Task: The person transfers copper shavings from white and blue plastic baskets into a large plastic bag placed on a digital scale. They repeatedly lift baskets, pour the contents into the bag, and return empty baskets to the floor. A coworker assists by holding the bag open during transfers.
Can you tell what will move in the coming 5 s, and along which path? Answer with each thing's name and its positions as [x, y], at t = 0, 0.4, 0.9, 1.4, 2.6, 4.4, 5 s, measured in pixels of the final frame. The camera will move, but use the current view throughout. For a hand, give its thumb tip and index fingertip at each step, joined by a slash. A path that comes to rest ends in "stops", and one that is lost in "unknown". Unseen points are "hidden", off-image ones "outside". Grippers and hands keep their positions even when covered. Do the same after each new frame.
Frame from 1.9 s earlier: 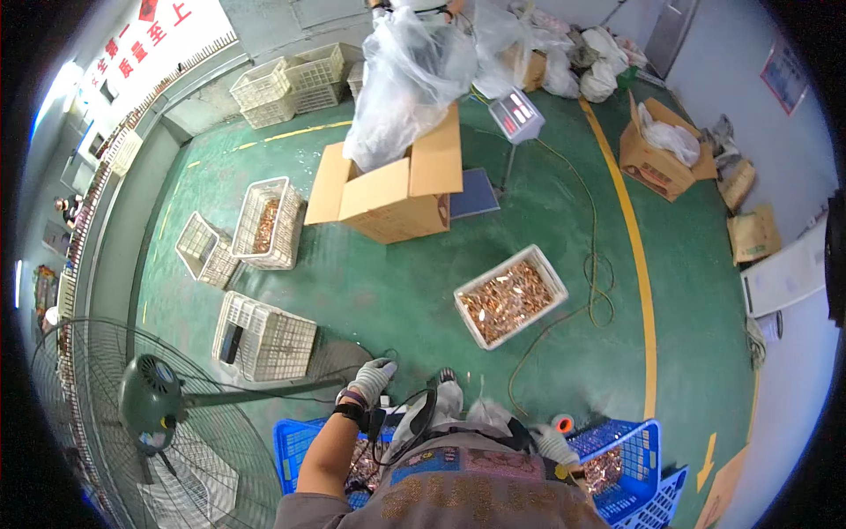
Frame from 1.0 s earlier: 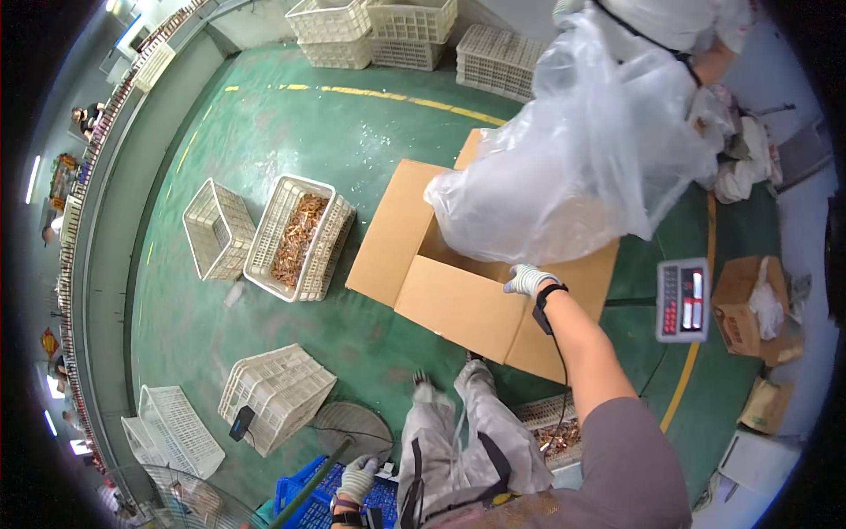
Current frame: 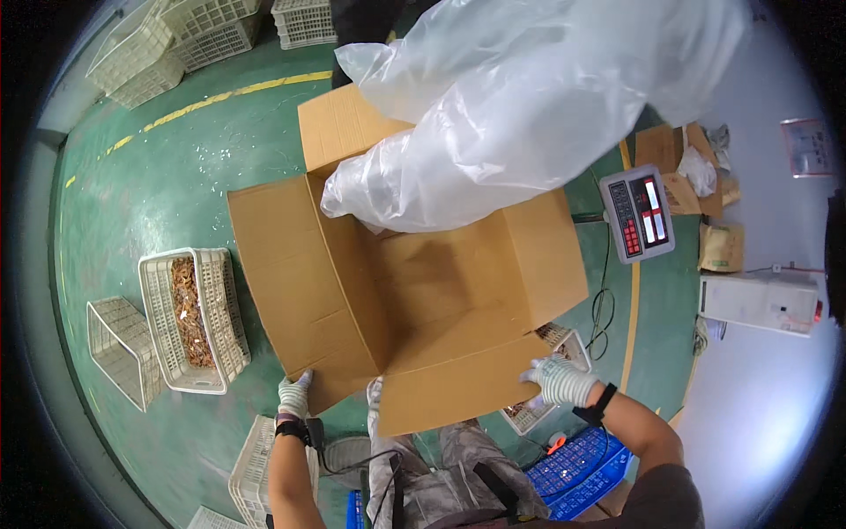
large open cardboard box: [412, 271] [423, 284] [475, 279] [466, 336] [483, 286] [492, 259] [442, 289]
left hand: [310, 371]/[305, 367] [309, 369]/[305, 361] [381, 392]/[376, 371] [425, 379]/[411, 357] [376, 366]/[366, 364] [358, 416]/[352, 411] [208, 404]/[210, 402]
right hand: [534, 400]/[525, 378] [556, 294]/[548, 300] [584, 334]/[584, 326] [592, 355]/[595, 350] [547, 407]/[548, 391] [509, 364]/[508, 358] [282, 320]/[289, 306]

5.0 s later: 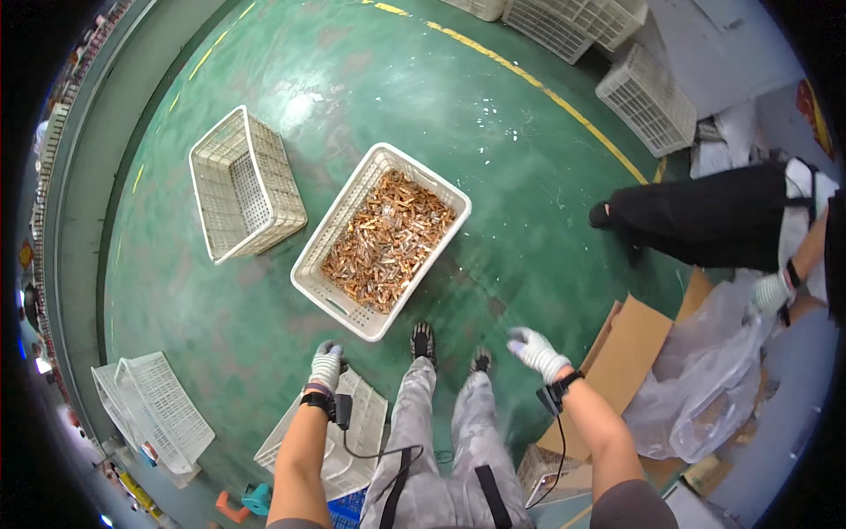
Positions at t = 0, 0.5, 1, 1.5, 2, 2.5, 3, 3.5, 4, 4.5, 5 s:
large open cardboard box: [641, 384] [641, 384] [641, 384] [641, 384] [641, 384] [641, 384] [641, 384] [641, 384] [641, 384] [641, 384] [567, 371]
large clear plastic bag: [701, 377] [701, 377] [701, 377] [701, 377] [701, 377] [701, 377] [701, 377] [701, 377] [701, 377] [701, 377] [617, 343]
white plastic basket: [381, 242] [387, 240] [393, 249] [401, 289] [391, 298] [389, 291] [387, 292] [406, 256] [402, 253] [387, 250] [387, 250]
left hand: [338, 345]/[333, 340] [336, 316]/[333, 315] [324, 317]/[318, 307] [296, 324]/[293, 315] [290, 308]/[291, 300] [294, 307]/[292, 303] [296, 310]/[294, 301] [329, 277]/[326, 267] [309, 271]/[308, 268] [373, 314]/[379, 298] [491, 401]/[532, 378]
right hand: [509, 346]/[511, 334] [423, 272]/[438, 273] [446, 285]/[451, 279] [439, 349]/[445, 344] [421, 360]/[420, 358] [424, 356]/[421, 358] [421, 339]/[417, 345] [438, 304]/[439, 307] [410, 310]/[409, 309] [449, 394]/[450, 391] [575, 425]/[588, 411]

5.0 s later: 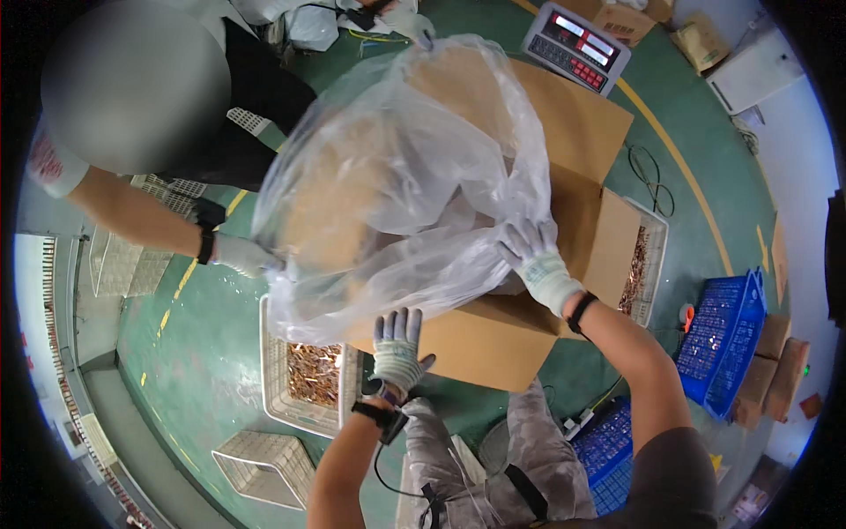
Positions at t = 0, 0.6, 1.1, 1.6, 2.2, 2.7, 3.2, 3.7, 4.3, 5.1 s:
large open cardboard box: [469, 245] [476, 237] [469, 239] [474, 233] [478, 254] [484, 261] [489, 262] [489, 263] [497, 270] [470, 247]
large clear plastic bag: [403, 198] [510, 196] [506, 213] [493, 213] [490, 229] [496, 237] [495, 241] [491, 246] [490, 263] [469, 244]
left hand: [431, 358]/[414, 310] [522, 375]/[516, 364] [562, 395]/[555, 388] [560, 368]/[544, 353] [589, 347]/[555, 337] [588, 354]/[565, 343] [580, 355]/[564, 349] [576, 355]/[552, 350] [555, 363]/[547, 360] [494, 352]/[488, 355]
right hand: [520, 262]/[503, 242] [625, 281]/[621, 277] [628, 234]/[618, 227] [599, 194]/[594, 192] [592, 191]/[589, 188] [596, 194]/[591, 189] [598, 204]/[592, 197] [593, 217]/[584, 201] [580, 191]/[570, 202] [590, 196]/[583, 192]

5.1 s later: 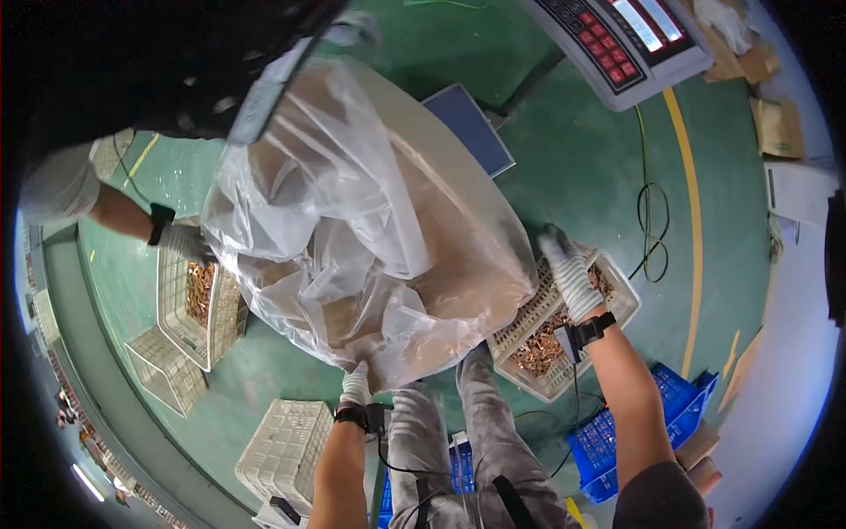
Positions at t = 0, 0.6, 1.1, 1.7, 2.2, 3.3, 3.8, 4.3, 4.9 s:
large open cardboard box: [377, 231] [414, 190] [451, 182] [401, 171] stops
large clear plastic bag: [370, 231] [408, 182] [452, 182] [399, 172] stops
left hand: [365, 358]/[363, 354] [380, 327]/[373, 312] [377, 332]/[372, 328] [303, 421]/[304, 409] [239, 428]/[241, 423] [240, 419]/[243, 418] [254, 433]/[256, 422] [253, 432]/[256, 424] [285, 431]/[285, 420]
right hand: [547, 242]/[543, 227] [569, 247]/[575, 234] [568, 236]/[585, 211] [478, 475]/[478, 468] [457, 461]/[461, 451] [450, 460]/[448, 449] [470, 447]/[469, 437] [468, 491]/[474, 477] [582, 418]/[587, 408]

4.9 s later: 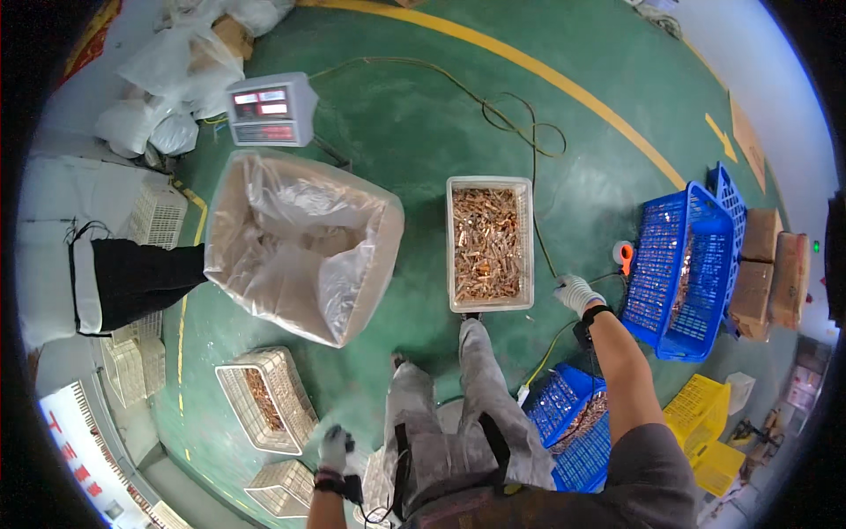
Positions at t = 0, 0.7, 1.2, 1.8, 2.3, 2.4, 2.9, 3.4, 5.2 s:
white plastic basket with label: [489, 243] [482, 246] [490, 260] [487, 309] [486, 315] [483, 311] [483, 323] [473, 310] [454, 268]
pile of copper shavings: [486, 245] [481, 245] [487, 268] [483, 310] [477, 305] [474, 304] [425, 291] [406, 225] [408, 214]
left hand: [341, 430]/[341, 425] [449, 280]/[429, 270] [442, 305]/[422, 285] [432, 390]/[407, 365] [444, 361]/[456, 351] [443, 369]/[454, 359] [427, 413]/[426, 403] [393, 395]/[386, 377] [351, 285]/[352, 284]
right hand: [553, 291]/[557, 282] [525, 293]/[528, 286] [552, 308]/[555, 303] [605, 324]/[602, 298] [637, 330]/[625, 299] [633, 317]/[618, 290] [551, 282]/[534, 277] [524, 246]/[515, 251] [520, 256]/[510, 268]

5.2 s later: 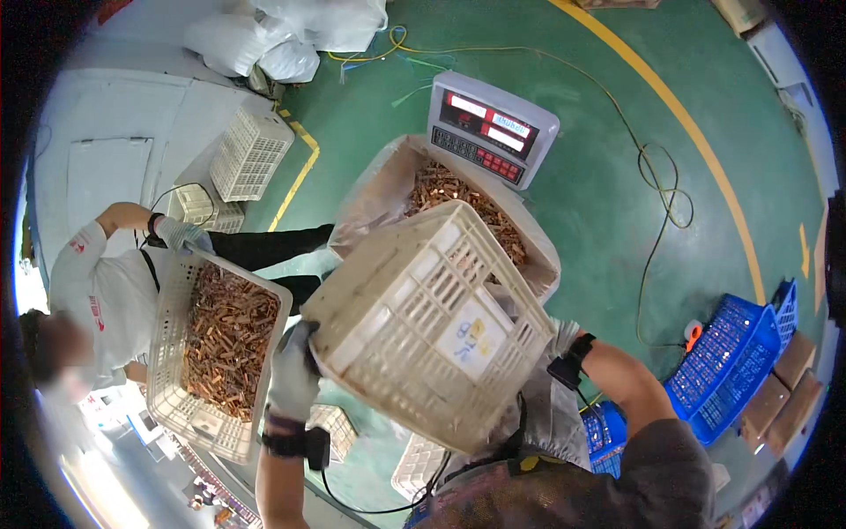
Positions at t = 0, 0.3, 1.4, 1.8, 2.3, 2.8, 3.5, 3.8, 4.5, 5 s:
large clear plastic bag: [443, 205] [443, 205] [441, 250] [444, 257] [440, 260] [437, 260] [445, 252] stops
white plastic basket with label: [430, 328] [425, 343] [649, 273] [620, 262] [614, 250] stops
pile of copper shavings: [463, 205] [463, 205] [463, 205] [463, 205] [463, 205] [463, 205] [426, 215] [425, 210] [421, 211] [433, 221]
left hand: [313, 334]/[322, 327] [307, 359]/[312, 351] [426, 298]/[417, 293] [443, 312]/[439, 285] [450, 329]/[446, 327] [448, 324]/[449, 310] [473, 198]/[459, 174] [424, 224]/[415, 223] [476, 184]/[461, 167] [490, 263]/[489, 254]
right hand: [514, 331]/[504, 334] [514, 336]/[504, 339] [671, 314]/[672, 320] [632, 285]/[642, 277] [488, 312]/[494, 291] [507, 303]/[506, 301] [496, 243]/[513, 232] [447, 276]/[455, 257] [526, 242]/[531, 248] [510, 259]/[514, 254]

